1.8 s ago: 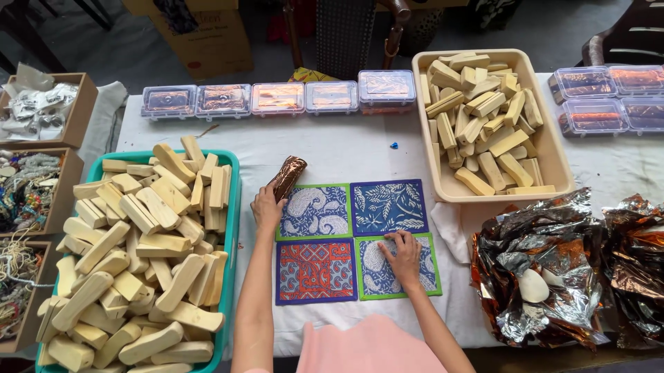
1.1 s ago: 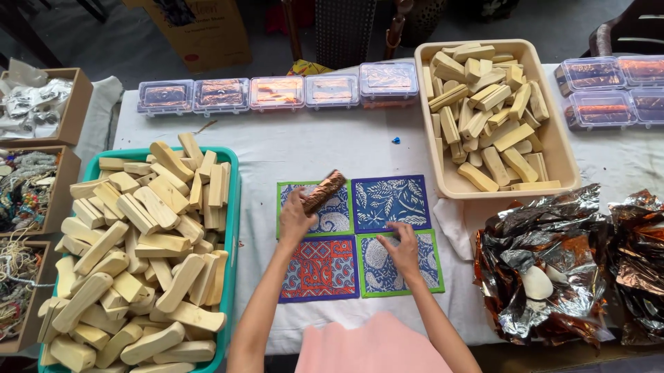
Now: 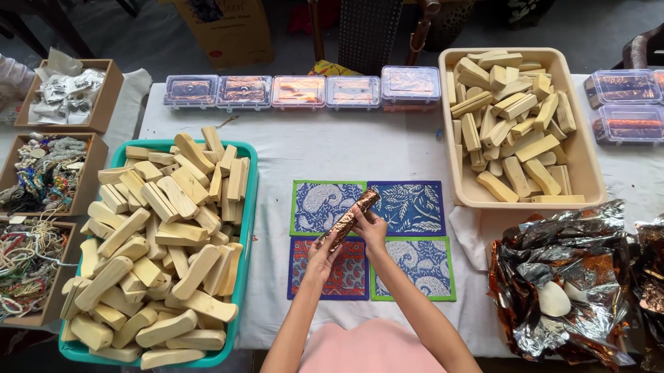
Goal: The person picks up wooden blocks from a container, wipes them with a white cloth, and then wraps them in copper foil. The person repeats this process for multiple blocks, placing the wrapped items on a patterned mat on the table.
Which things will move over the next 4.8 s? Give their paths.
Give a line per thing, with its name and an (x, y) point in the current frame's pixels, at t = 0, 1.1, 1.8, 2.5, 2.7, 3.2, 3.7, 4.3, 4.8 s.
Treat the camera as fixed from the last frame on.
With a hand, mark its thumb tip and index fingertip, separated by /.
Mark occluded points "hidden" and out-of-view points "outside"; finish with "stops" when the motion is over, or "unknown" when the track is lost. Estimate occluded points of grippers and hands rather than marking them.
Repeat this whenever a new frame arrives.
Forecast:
copper foil roll: (349, 220) (293, 187) (299, 189) stops
white cloth: (468, 234) (468, 234) (465, 226) (382, 251) (392, 248) (381, 251) stops
pale wooden block: (496, 186) (496, 186) (496, 186) (496, 186) (496, 186) (496, 186) (498, 187) (481, 187) (535, 176)
left hand: (333, 233)/(331, 233) (279, 198)/(271, 205) (379, 284)/(380, 278) (382, 259)/(380, 263) (392, 271)/(389, 267) (360, 245)/(367, 244) (369, 253)/(365, 244) stops
right hand: (355, 208)/(354, 209) (350, 232)/(355, 217) (465, 247)/(465, 229) (390, 263)/(395, 247) (404, 260)/(388, 251) (403, 260)/(401, 249) (487, 193)/(502, 175) (473, 190)/(487, 178) (543, 161)/(540, 166)

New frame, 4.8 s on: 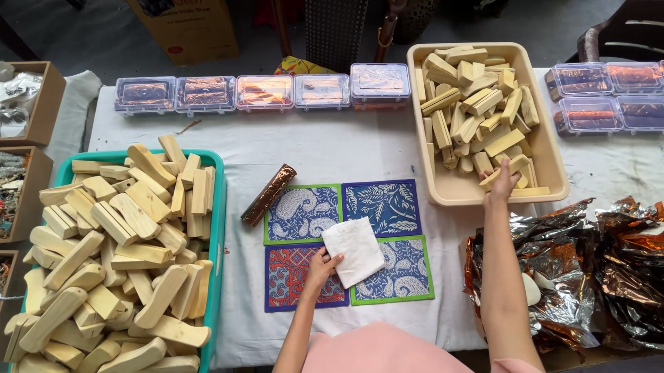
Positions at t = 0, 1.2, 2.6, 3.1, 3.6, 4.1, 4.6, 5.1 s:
white cloth: (354, 252) (354, 251) (354, 252) (354, 252) (355, 253) (356, 253) (341, 256) (291, 246)
pale wooden block: (504, 172) hidden hidden hidden hidden hidden (360, 234) (343, 255)
grooved pale wooden block: hidden hidden hidden hidden (451, 158) (464, 158) (370, 227) (353, 246)
left hand: (343, 254)/(340, 248) (343, 254)/(341, 247) (343, 254)/(340, 248) (342, 255)/(340, 247) (343, 255)/(340, 247) (344, 256)/(340, 247) (332, 259)/(328, 253) (299, 256)/(293, 256)
right hand: (511, 157)/(509, 162) (435, 162)/(436, 146) (437, 185)/(436, 175) (441, 186)/(435, 172) (435, 188)/(439, 171) (444, 176)/(449, 171) (358, 247)/(361, 238) (353, 264)/(360, 243)

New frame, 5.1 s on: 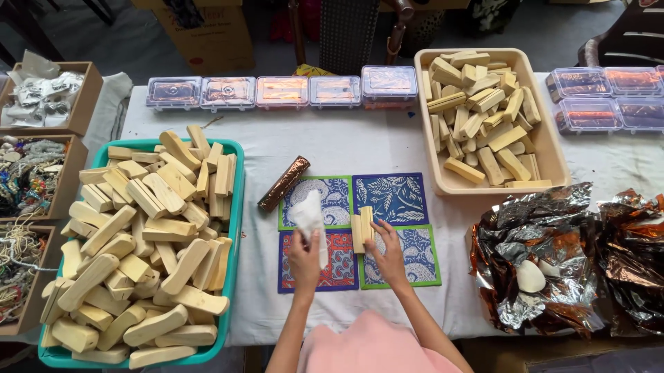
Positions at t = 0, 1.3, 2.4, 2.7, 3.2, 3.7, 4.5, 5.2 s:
white cloth: (309, 223) (372, 219) (385, 231) (362, 238) (370, 236) (388, 231) (365, 239) (375, 235)
pale wooden block: (357, 234) (375, 247) (382, 257) (375, 252) (362, 244) (383, 256) (351, 246) (376, 255)
left hand: (317, 232)/(310, 234) (379, 263)/(370, 240) (375, 268)/(363, 247) (365, 254)/(333, 234) (353, 233)/(354, 222) (380, 269)/(374, 255) (352, 241)/(333, 220) (376, 268)/(364, 245)
right hand: (366, 241)/(373, 223) (381, 221)/(375, 214) (392, 231)/(381, 229) (369, 237)/(362, 233) (377, 234)/(369, 232) (395, 230)/(384, 229) (368, 240)/(362, 239) (383, 235)/(372, 234)

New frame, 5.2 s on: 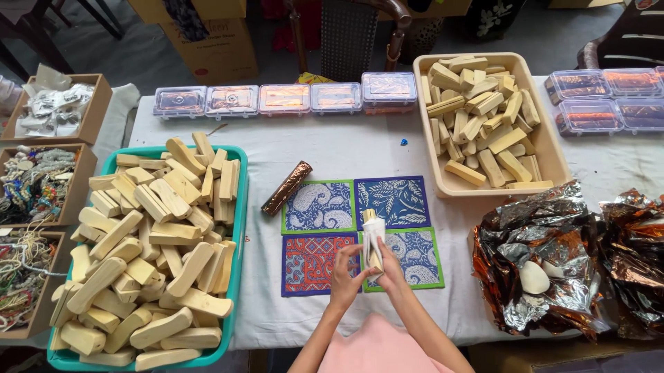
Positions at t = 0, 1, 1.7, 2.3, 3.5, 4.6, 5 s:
white cloth: (373, 237) (389, 229) (362, 245) (391, 227) (393, 226) (393, 228) (374, 233)
pale wooden block: (375, 257) (377, 257) (351, 237) (386, 257) (384, 255) (387, 256) (371, 248)
left hand: (374, 270)/(362, 246) (375, 271)/(351, 240) (367, 257)/(340, 225) (378, 272)/(377, 263) (381, 274)/(380, 256) (379, 264)/(376, 247) (378, 259)/(345, 224)
right hand: (381, 237)/(371, 236) (396, 226)/(389, 221) (368, 239)/(361, 237) (400, 228)/(388, 226) (401, 227)/(394, 224) (399, 231)/(393, 228) (379, 236)/(376, 230)

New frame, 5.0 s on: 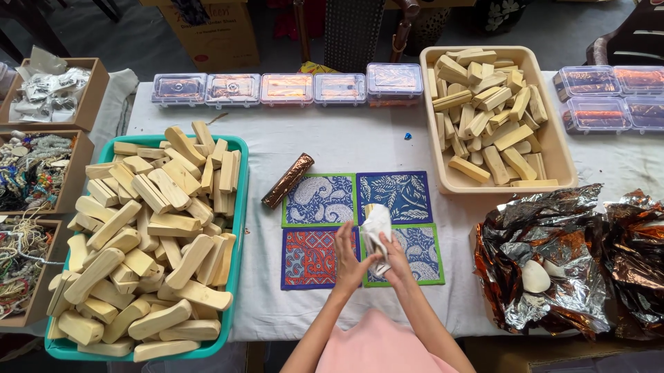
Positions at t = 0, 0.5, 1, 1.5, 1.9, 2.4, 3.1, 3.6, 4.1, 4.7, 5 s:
white cloth: (377, 230) (381, 238) (390, 229) (367, 241) (394, 228) (411, 236) (396, 244) (386, 240) (394, 234) (386, 234) (391, 227)
pale wooden block: (373, 246) (369, 238) (387, 252) (354, 234) (381, 249) (342, 228) stops
grooved pale wooden block: (369, 214) (369, 214) (369, 214) (369, 214) (369, 214) (369, 214) (375, 224) (364, 225) (380, 240) (370, 235) (384, 244)
left hand: (381, 257)/(348, 220) (369, 243)/(348, 218) (387, 263)/(368, 232) (370, 253)/(338, 219) (378, 261)/(372, 244) (340, 244)/(331, 233) (371, 241)/(375, 231) (364, 242)/(354, 225) (371, 254)/(365, 237) (369, 252)/(366, 237) (388, 266)/(388, 245)
right hand: (382, 234)/(379, 227) (390, 233)/(380, 232) (394, 232)/(381, 229) (374, 240)/(365, 237) (400, 231)/(393, 230) (429, 231)/(419, 224) (416, 238)/(401, 229) (405, 233)/(385, 224) (417, 225)/(395, 219) (407, 225)/(380, 221) (397, 227)/(386, 221)

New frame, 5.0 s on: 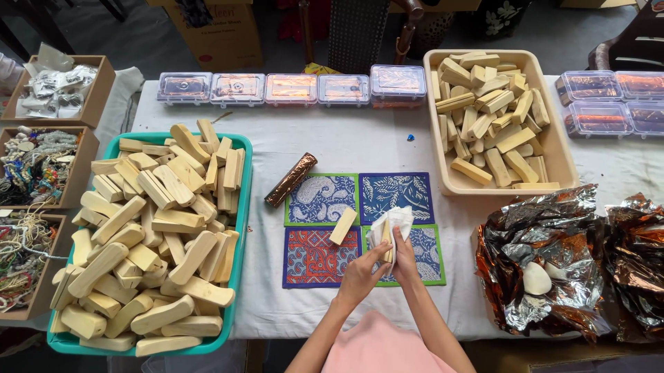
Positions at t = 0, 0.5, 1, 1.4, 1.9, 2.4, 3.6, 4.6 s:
white cloth: (393, 227) (373, 233) (397, 227) (400, 227) (373, 237) (394, 229) (401, 228) (380, 235)
grooved pale wooden block: (387, 242) (360, 230) (379, 240) (392, 248) (362, 239) (387, 251) (392, 251) (372, 250)
left hand: (390, 266)/(390, 244) (374, 253)/(361, 221) (360, 238)/(359, 225) (391, 267)/(379, 240) (377, 257)/(352, 226) (378, 259)/(377, 247) (387, 262)/(384, 246) (367, 241)/(363, 227)
right hand: (399, 227)/(388, 221) (373, 234)/(366, 231) (393, 229)/(388, 228) (402, 226)/(394, 225) (374, 235)/(365, 233) (395, 230)/(387, 229) (404, 229)/(399, 225) (380, 240)/(375, 239)

